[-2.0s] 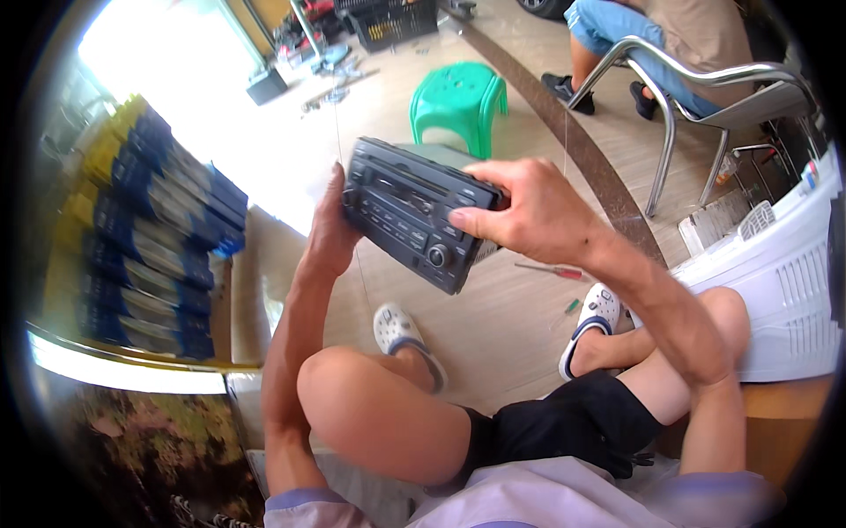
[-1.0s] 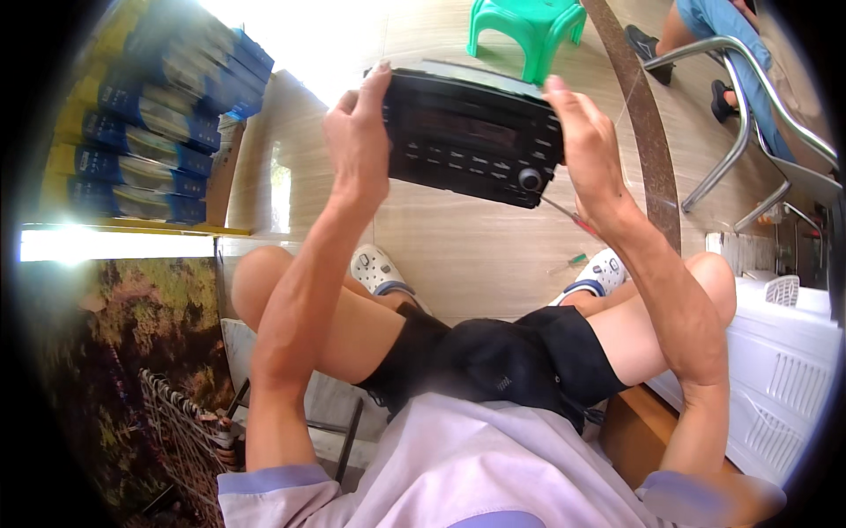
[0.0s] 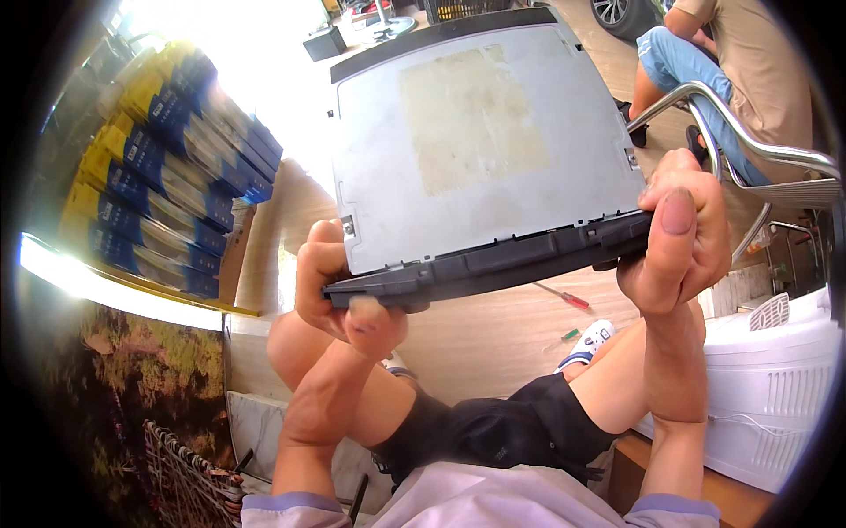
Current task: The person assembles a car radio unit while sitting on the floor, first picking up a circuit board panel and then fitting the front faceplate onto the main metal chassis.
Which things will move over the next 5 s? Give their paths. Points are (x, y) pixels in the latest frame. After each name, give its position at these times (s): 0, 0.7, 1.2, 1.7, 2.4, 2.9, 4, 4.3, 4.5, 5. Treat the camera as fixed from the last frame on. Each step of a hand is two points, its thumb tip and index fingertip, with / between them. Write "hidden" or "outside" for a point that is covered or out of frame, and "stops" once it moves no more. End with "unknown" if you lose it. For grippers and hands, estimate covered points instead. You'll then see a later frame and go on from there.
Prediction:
car radio with black faceplate and metal chassis: (484, 165) (493, 173) (486, 185) (477, 199) (482, 286) (488, 325) (493, 315) stops
left hand: (363, 306)/(364, 261) (343, 259)/(386, 239) (354, 233)/(386, 236) (390, 215)/(384, 246) (409, 219)/(427, 246) (441, 269)/(437, 303) (470, 279)/(455, 288) (466, 286)/(446, 283) (467, 290)/(448, 284) (410, 261)/(388, 237)
right hand: (665, 193)/(652, 205) (651, 185)/(641, 197) (631, 169)/(628, 193) (590, 175)/(597, 200) (529, 197)/(551, 225) (522, 270)/(537, 293) (518, 282)/(538, 296) (521, 286)/(539, 287) (515, 300)/(523, 268) (500, 335)/(492, 276)

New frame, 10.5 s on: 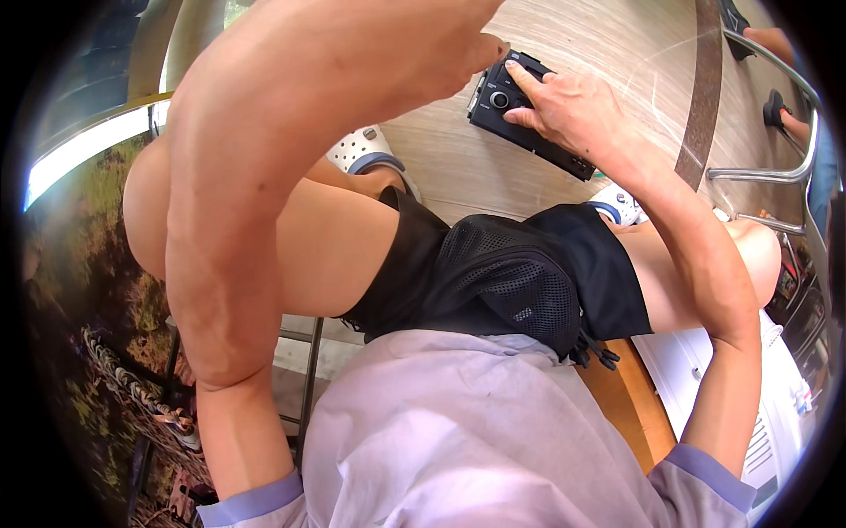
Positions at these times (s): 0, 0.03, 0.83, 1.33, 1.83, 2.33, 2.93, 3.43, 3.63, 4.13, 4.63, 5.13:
car radio with black faceplate and metal chassis: (531, 116) (532, 116) (542, 113) (539, 112) (539, 111) (541, 111) (530, 109) (534, 91) (544, 90) (545, 91) (531, 93) (525, 94)
left hand: (510, 42)/(456, 23) (506, 38)/(452, 20) (497, 38)/(461, 3) (513, 45)/outside (491, 59)/(488, 9) (484, 62)/(482, 10) (487, 74)/(485, 25) (493, 50)/outside (497, 38)/outside (485, 46)/(432, 31) (500, 33)/outside (491, 46)/outside
right hand: (512, 112)/(513, 61) (512, 114)/(514, 63) (590, 94)/(592, 61) (604, 116)/(599, 106) (599, 113)/(596, 110) (592, 115)/(602, 98) (532, 163)/(539, 75) (561, 136)/(550, 52) (569, 115)/(570, 42) (574, 100)/(583, 41) (548, 110)/(572, 49) (513, 128)/(551, 57)

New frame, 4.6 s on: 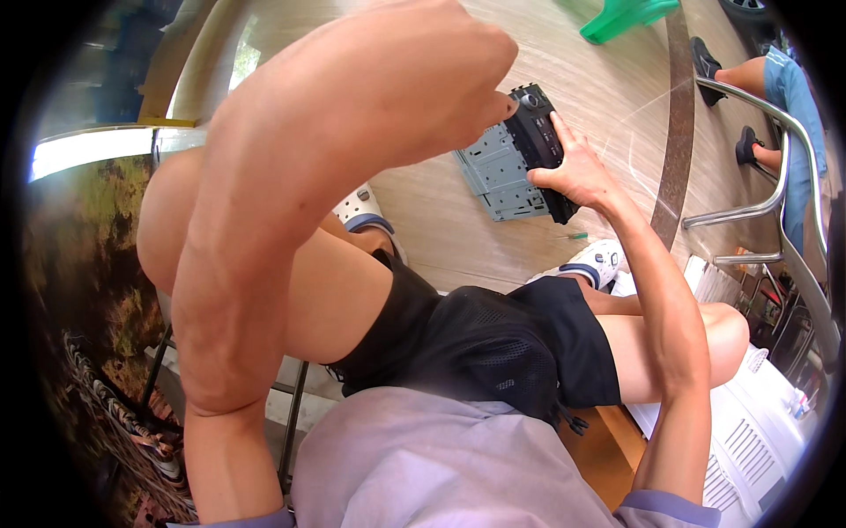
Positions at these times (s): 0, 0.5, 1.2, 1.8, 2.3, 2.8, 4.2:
car radio with black faceplate and metal chassis: (518, 158) (513, 160) (507, 181) (519, 181) stops
left hand: (499, 105)/(474, 71) (489, 116)/(480, 64) (488, 142)/(482, 86) (501, 170)/(505, 112) (508, 142)/(503, 100) (505, 168)/(494, 136) (503, 161)/(500, 130)
right hand: (533, 175)/(558, 114) (500, 192)/(538, 122) (506, 193)/(517, 141) (665, 171)/(672, 114) (669, 157)/(676, 111) (708, 162)/(719, 103) (710, 163)/(722, 109)

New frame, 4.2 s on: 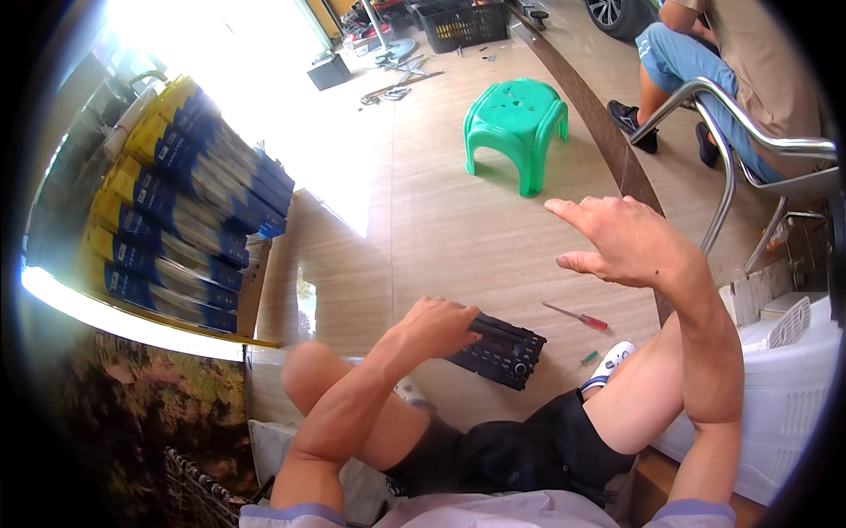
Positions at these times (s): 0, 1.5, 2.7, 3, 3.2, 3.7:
car radio with black faceplate and metal chassis: (494, 347) (476, 260) (472, 280) (479, 284) (488, 288) (498, 289)
left hand: (473, 337)/(469, 317) (475, 293)/(489, 238) (465, 317)/(495, 276) (470, 326)/(500, 292) (485, 327)/(508, 299) (492, 323)/(491, 297)
right hand: (570, 255)/(562, 206) (577, 256)/(575, 211) (593, 267)/(594, 244) (607, 266)/(599, 249) (616, 255)/(602, 228) (613, 214)/(603, 155)

